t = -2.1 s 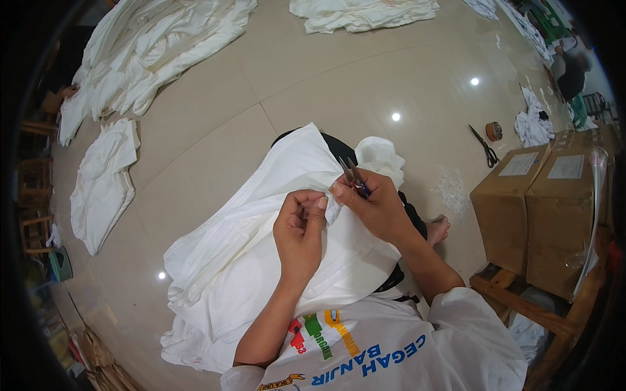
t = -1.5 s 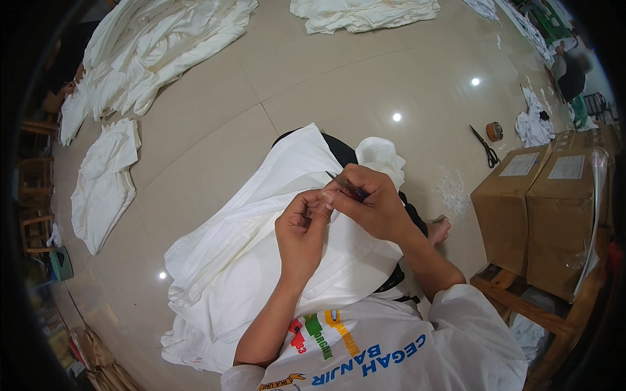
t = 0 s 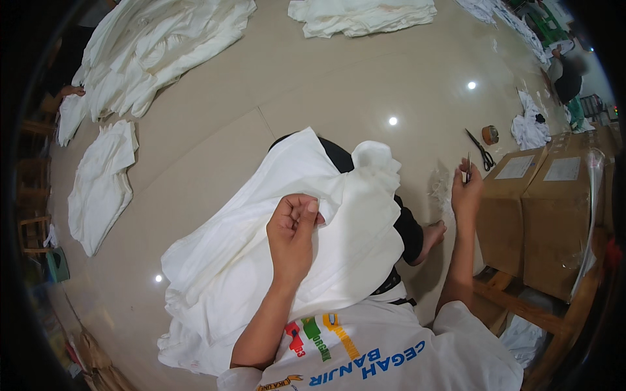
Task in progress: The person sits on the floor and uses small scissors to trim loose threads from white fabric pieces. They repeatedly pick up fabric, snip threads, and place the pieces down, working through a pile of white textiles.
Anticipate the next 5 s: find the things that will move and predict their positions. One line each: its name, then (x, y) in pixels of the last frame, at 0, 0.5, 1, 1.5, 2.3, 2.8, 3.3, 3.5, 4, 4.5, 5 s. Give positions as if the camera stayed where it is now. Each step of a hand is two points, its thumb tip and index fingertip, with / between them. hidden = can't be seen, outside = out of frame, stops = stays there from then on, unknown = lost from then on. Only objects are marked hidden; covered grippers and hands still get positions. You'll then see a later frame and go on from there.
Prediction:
small thread snips: (468, 170) (332, 201) (352, 178) (347, 187) (359, 182) (363, 181) (328, 214) (326, 213) (329, 205) (331, 206) (358, 184)
left hand: (313, 201)/(315, 204) (305, 203)/(310, 207) (307, 193)/(309, 194) (302, 183)/(303, 175) (327, 202)/(319, 197) (313, 194)/(316, 195) (312, 192)/(315, 198) (313, 194)/(315, 202) (317, 195)/(317, 202) (318, 196)/(319, 203) (310, 194)/(313, 198)
right hand: (457, 168)/(460, 164) (324, 211)/(328, 192) (336, 195)/(328, 187) (331, 197)/(328, 196) (337, 196)/(334, 190) (334, 196)/(333, 186) (343, 213)/(321, 231) (337, 213)/(319, 232) (336, 209)/(325, 226) (338, 209)/(328, 227) (336, 194)/(342, 187)

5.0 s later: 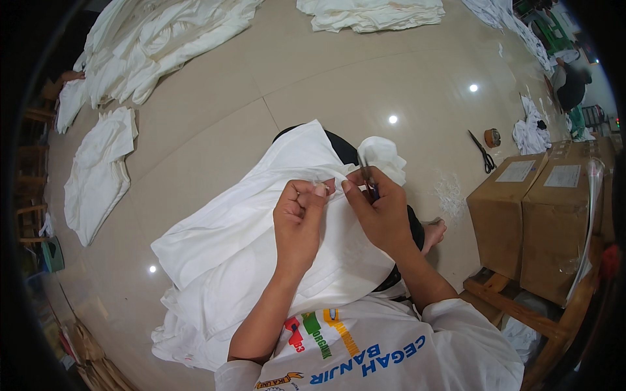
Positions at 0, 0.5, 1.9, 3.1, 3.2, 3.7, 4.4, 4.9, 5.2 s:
small thread snips: (368, 179) (370, 176) (378, 176) (340, 200) (338, 201) (343, 199) (366, 193) (480, 171) (414, 129)
left hand: (320, 186)/(322, 191) (331, 187)/(330, 189) (328, 184)/(334, 189) (326, 184)/(331, 193) (325, 186)/(331, 193) (330, 190)/(335, 192) (336, 196)/(344, 190) (215, 214)/(202, 200) (160, 246)/(154, 247)
right hand: (345, 188)/(351, 181) (346, 183)/(348, 185) (364, 182)/(353, 189) (348, 204)/(337, 225) (347, 204)/(336, 225) (351, 200)/(341, 220) (345, 200)/(340, 188) (459, 162)/(467, 157) (401, 127)/(403, 127)

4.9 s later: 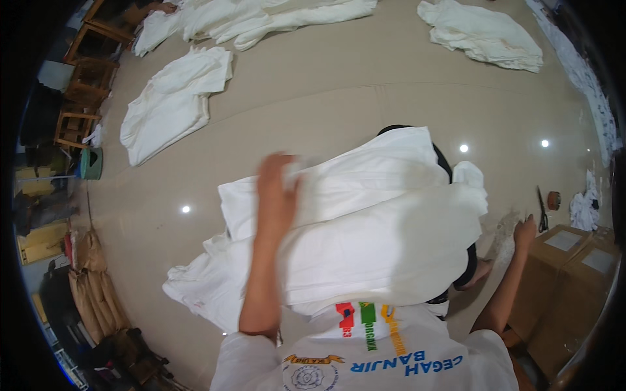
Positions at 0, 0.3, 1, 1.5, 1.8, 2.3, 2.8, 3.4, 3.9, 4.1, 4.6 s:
small thread snips: (528, 221) (492, 164) (498, 185) (486, 211) (486, 211) (481, 177) (490, 156) (404, 172) (409, 176) (420, 181) (421, 183)
white fabric garment: (352, 217) (348, 218) (353, 229) (335, 235) (334, 237) (345, 229) (373, 221) (367, 218) (365, 238) stops
left hand: (296, 185)/(286, 167) (216, 200)/(208, 198) (202, 282)/(193, 271) (222, 299)/(217, 300) (228, 303)/(225, 302) (265, 248)/(261, 227) (311, 198)/(304, 176) (350, 161)/(350, 172) (351, 186)/(354, 190) (349, 180)/(352, 184) (363, 190)/(362, 187)
right hand: (513, 206)/(520, 204) (484, 160)/(484, 160) (467, 193)/(463, 181) (474, 223)/(475, 221) (476, 221)/(478, 221) (471, 175)/(466, 163) (475, 157)/(470, 150) (391, 166)/(393, 171) (390, 181)/(393, 193) (393, 189)/(401, 194) (394, 194)/(406, 196)

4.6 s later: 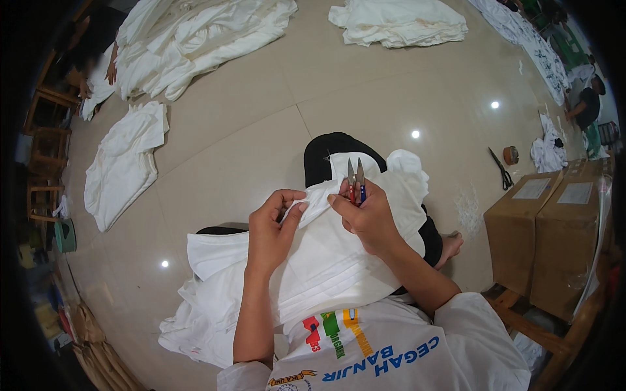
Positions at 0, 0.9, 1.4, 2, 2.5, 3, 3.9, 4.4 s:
small thread snips: (356, 183) (359, 209) (351, 187) (304, 212) (296, 216) (291, 212) (322, 190) (478, 185)
white fabric garment: (316, 246) (314, 251) (313, 248) (314, 252) (306, 256) (306, 254) (306, 246) (320, 232)
left hand: (301, 202)/(301, 199) (301, 199)/(301, 203) (268, 170)/(275, 179) (228, 174)/(232, 168) (210, 174)/(212, 166) (208, 180)/(212, 171) (239, 160)/(248, 149) (271, 175)/(277, 184)
right hand: (331, 199)/(344, 198) (323, 210)/(338, 194) (343, 202)/(339, 186) (303, 194)/(291, 221) (292, 200)/(289, 230) (286, 200)/(289, 224) (295, 202)/(297, 201) (465, 184)/(465, 185)

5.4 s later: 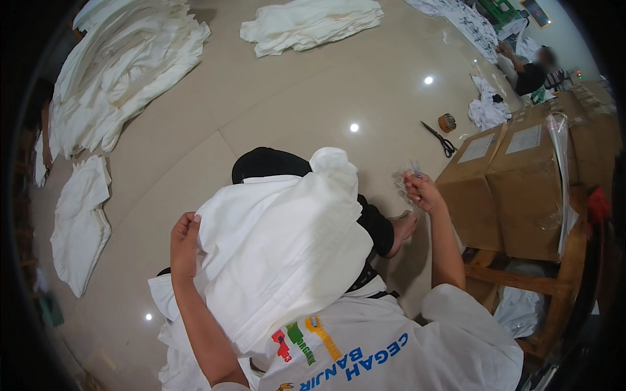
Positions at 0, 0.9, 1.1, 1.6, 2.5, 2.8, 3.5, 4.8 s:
small thread snips: (417, 172) (374, 180) (423, 164) (431, 174) (243, 243) (268, 206) (267, 256) (281, 293)
white fabric garment: (274, 244) (278, 245) (275, 246) (274, 253) (260, 283) (260, 280) (266, 271) (265, 262)
left hand: (200, 215)/(205, 220) (207, 215)/(210, 220) (205, 217)/(208, 222) (213, 229)/(216, 234) (222, 256)/(240, 254) (236, 268)/(231, 261) (255, 288)/(249, 282) (257, 283)/(257, 283)
right hand: (409, 181)/(407, 186) (361, 183)/(361, 177) (408, 172)/(409, 175) (424, 175)/(425, 175) (234, 256)/(233, 247) (250, 229)/(252, 231) (270, 267)/(263, 253) (274, 278)/(276, 302)

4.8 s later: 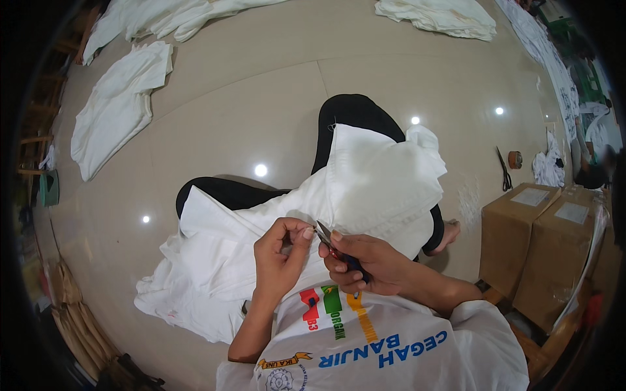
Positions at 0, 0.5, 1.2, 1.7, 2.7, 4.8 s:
small thread snips: (337, 249) (355, 231) (499, 166) (474, 152) (416, 136) (412, 121)
white fabric garment: (315, 210) (316, 210) (318, 215) (325, 212) (349, 207) (356, 204)
left hand: (308, 230)/(307, 230) (306, 229)/(306, 231) (310, 243)/(307, 228) (308, 169)/(298, 169) (355, 124)/(357, 129) (375, 131)/(376, 131)
right hand: (336, 231)/(326, 258) (335, 242)/(331, 239) (483, 163)/(481, 165) (461, 147)/(465, 153) (397, 138)/(393, 137) (400, 134)/(393, 119)

